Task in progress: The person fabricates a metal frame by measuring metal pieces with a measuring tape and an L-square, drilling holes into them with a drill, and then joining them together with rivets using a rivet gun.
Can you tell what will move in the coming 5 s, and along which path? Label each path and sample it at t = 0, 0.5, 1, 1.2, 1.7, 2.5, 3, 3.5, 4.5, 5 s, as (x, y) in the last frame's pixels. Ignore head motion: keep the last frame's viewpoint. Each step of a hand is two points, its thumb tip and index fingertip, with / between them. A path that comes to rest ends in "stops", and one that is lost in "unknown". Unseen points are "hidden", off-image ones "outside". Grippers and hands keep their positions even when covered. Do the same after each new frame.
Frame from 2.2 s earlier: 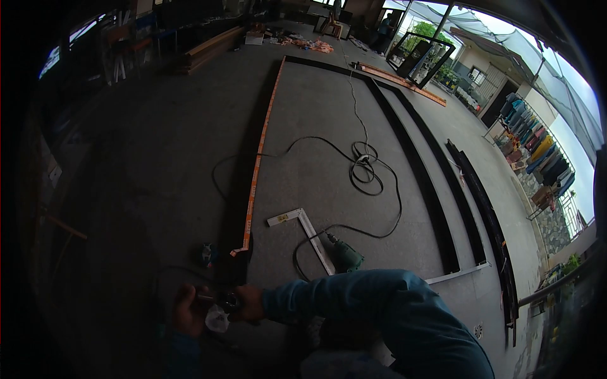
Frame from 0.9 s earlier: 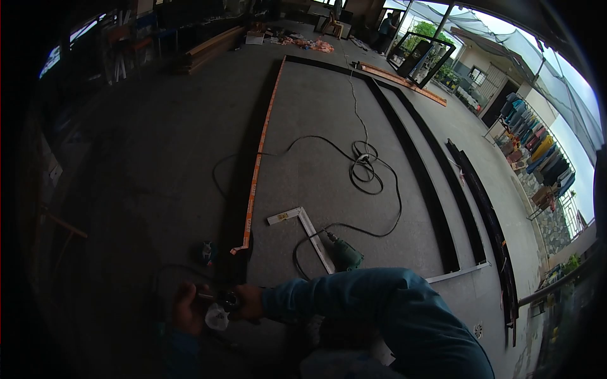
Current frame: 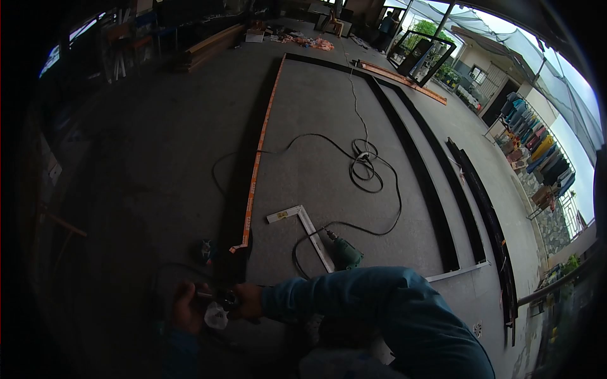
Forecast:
hand rivet gun: (230, 300) (229, 301) (245, 274) (277, 266) (267, 290) (258, 282) (258, 280) (256, 287) (256, 284) (260, 276)
left hand: (190, 286)/(190, 284) (189, 285)/(190, 284) (190, 288)/(195, 292) (211, 301)/(211, 304) (240, 283)/(233, 286) (243, 282)/(237, 290) (247, 280)/(237, 289) (229, 293)/(250, 302) (254, 283)/(256, 292) (250, 272)/(277, 276)
right hand: (231, 319)/(230, 303) (232, 314)/(222, 292) (234, 276)/(233, 269) (266, 254)/(262, 259) (267, 276)/(265, 284) (265, 275)/(261, 277) (262, 276)/(257, 280) (264, 276)/(256, 282) (262, 280)/(259, 286) (264, 267)/(251, 277)

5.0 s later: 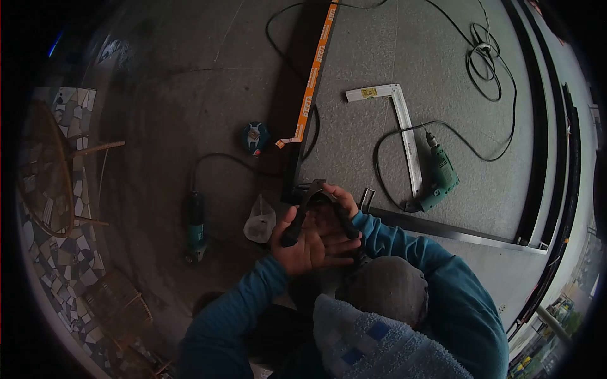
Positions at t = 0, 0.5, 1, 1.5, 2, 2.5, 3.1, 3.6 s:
hand rivet gun: (315, 205) (307, 215) (309, 215) (310, 217) (299, 221) (305, 224) (302, 223) (322, 204)
left hand: (298, 207)/(341, 215) (294, 200)/(323, 213) (313, 205)/(322, 220) (318, 213)/(325, 228) (286, 229)/(293, 247) (306, 235)/(307, 248) (291, 238)/(292, 257) (269, 242)/(266, 251)
right hand: (326, 185)/(303, 198) (312, 192)/(296, 197) (314, 221)/(313, 196) (316, 201)/(301, 200) (320, 213)/(310, 229) (303, 208)/(293, 214) (303, 211)/(294, 217) (316, 200)/(312, 202)

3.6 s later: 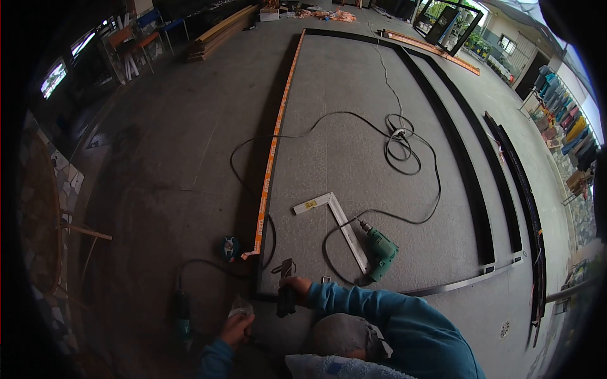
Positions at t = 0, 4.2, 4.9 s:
hand rivet gun: (286, 286) (463, 360) (506, 373)
green corded drill: (380, 249) (427, 235) (463, 247)
left hand: (251, 314)/(249, 324) (433, 249)/(427, 236) (467, 261)/(464, 249)
right hand: (282, 283)/(279, 286) (462, 369)/(459, 370) outside

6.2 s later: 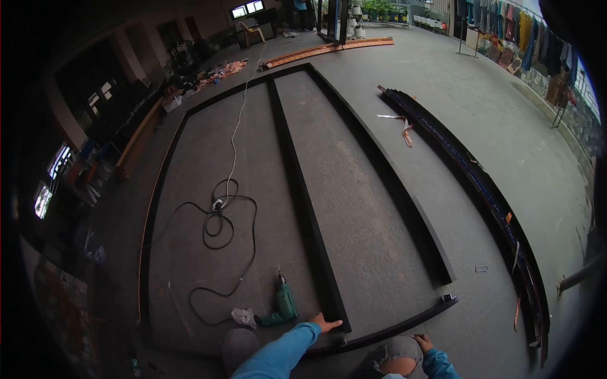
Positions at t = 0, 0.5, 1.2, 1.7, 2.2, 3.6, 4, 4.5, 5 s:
black metal end rail with brackets: (327, 350) (331, 352) (275, 359) (275, 359) (275, 359) (344, 338) (292, 350) stops
long black metal tube: (302, 194) (302, 194) (302, 194) (302, 194) (302, 194) (308, 244) (304, 221) (303, 210) (299, 206)
long black metal tube: (384, 166) (384, 166) (384, 166) (384, 166) (384, 166) (384, 166) (384, 166) (390, 178) (389, 175)
left hand: (342, 322)/(320, 314) (355, 326)/(332, 319) (352, 327)/(343, 327) (350, 333)/(339, 327) (346, 333)/(332, 326) (349, 329)/(336, 326) (356, 342)/(341, 313) (348, 347)/(347, 323) (347, 346)/(346, 325)
right hand: (412, 337)/(414, 336) (399, 323)/(395, 328) (390, 186)/(389, 150) (281, 122)/(268, 74) (397, 344)/(404, 347) (382, 318)/(384, 322) (435, 302)/(448, 302) (443, 288)/(457, 270) (449, 283)/(454, 274)

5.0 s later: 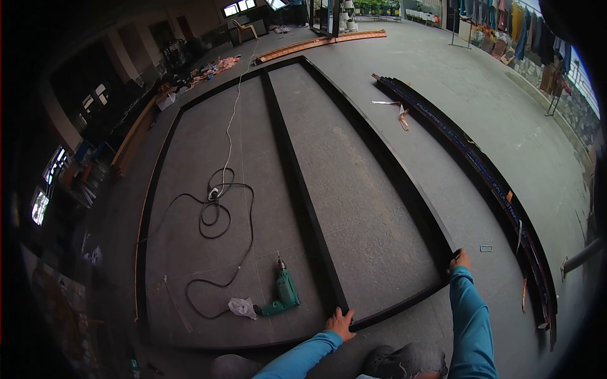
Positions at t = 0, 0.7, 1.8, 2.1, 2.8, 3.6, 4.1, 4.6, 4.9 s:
black metal end rail with brackets: (294, 343) (295, 343) (285, 348) (286, 347) (288, 347) (275, 350) stops
long black metal tube: (297, 189) (294, 189) (296, 193) (295, 193) (291, 198) (246, 219) (234, 222) (233, 219) (242, 218)
long black metal tube: (387, 156) (387, 157) (385, 158) (384, 158) (383, 162) (354, 159) stops
right hand: (455, 262)/(460, 252) (454, 263)/(457, 253) (454, 266)/(458, 256) (453, 267)/(456, 258) (454, 272)/(459, 261) (413, 266)/(414, 253) (368, 336)/(363, 322) (372, 329)/(367, 322) (364, 334)/(363, 323)

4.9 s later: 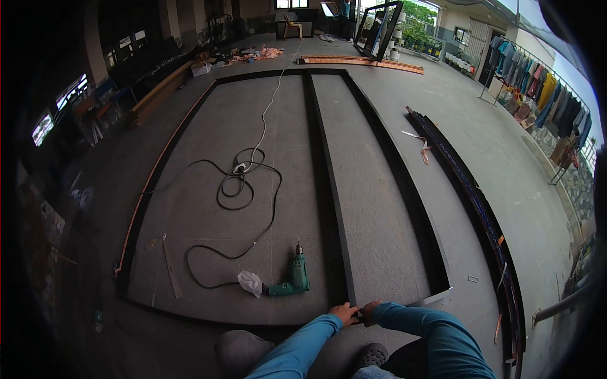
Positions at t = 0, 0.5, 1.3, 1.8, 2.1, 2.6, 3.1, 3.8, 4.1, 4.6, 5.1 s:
black metal end rail with brackets: (285, 328) (285, 328) (285, 327) (283, 329) (283, 328) (286, 327) (290, 326) (299, 320) (298, 320) (292, 323) (295, 323)
long black metal tube: (329, 185) (331, 184) (332, 186) (330, 185) (321, 191) (340, 232) (342, 223) (343, 213) stops
long black metal tube: (400, 173) (400, 173) (400, 173) (400, 173) (400, 173) (400, 173) (400, 173) (400, 173) (431, 214) stops
right hand: (368, 325)/(366, 316) (367, 325)/(366, 316) (367, 325)/(365, 316) (367, 325)/(365, 315) (367, 325)/(363, 312) (372, 320)/(374, 313) (376, 316)/(376, 307) (445, 287)/(454, 288) (448, 287)/(455, 287) (450, 288)/(450, 291) (445, 297)/(448, 293)

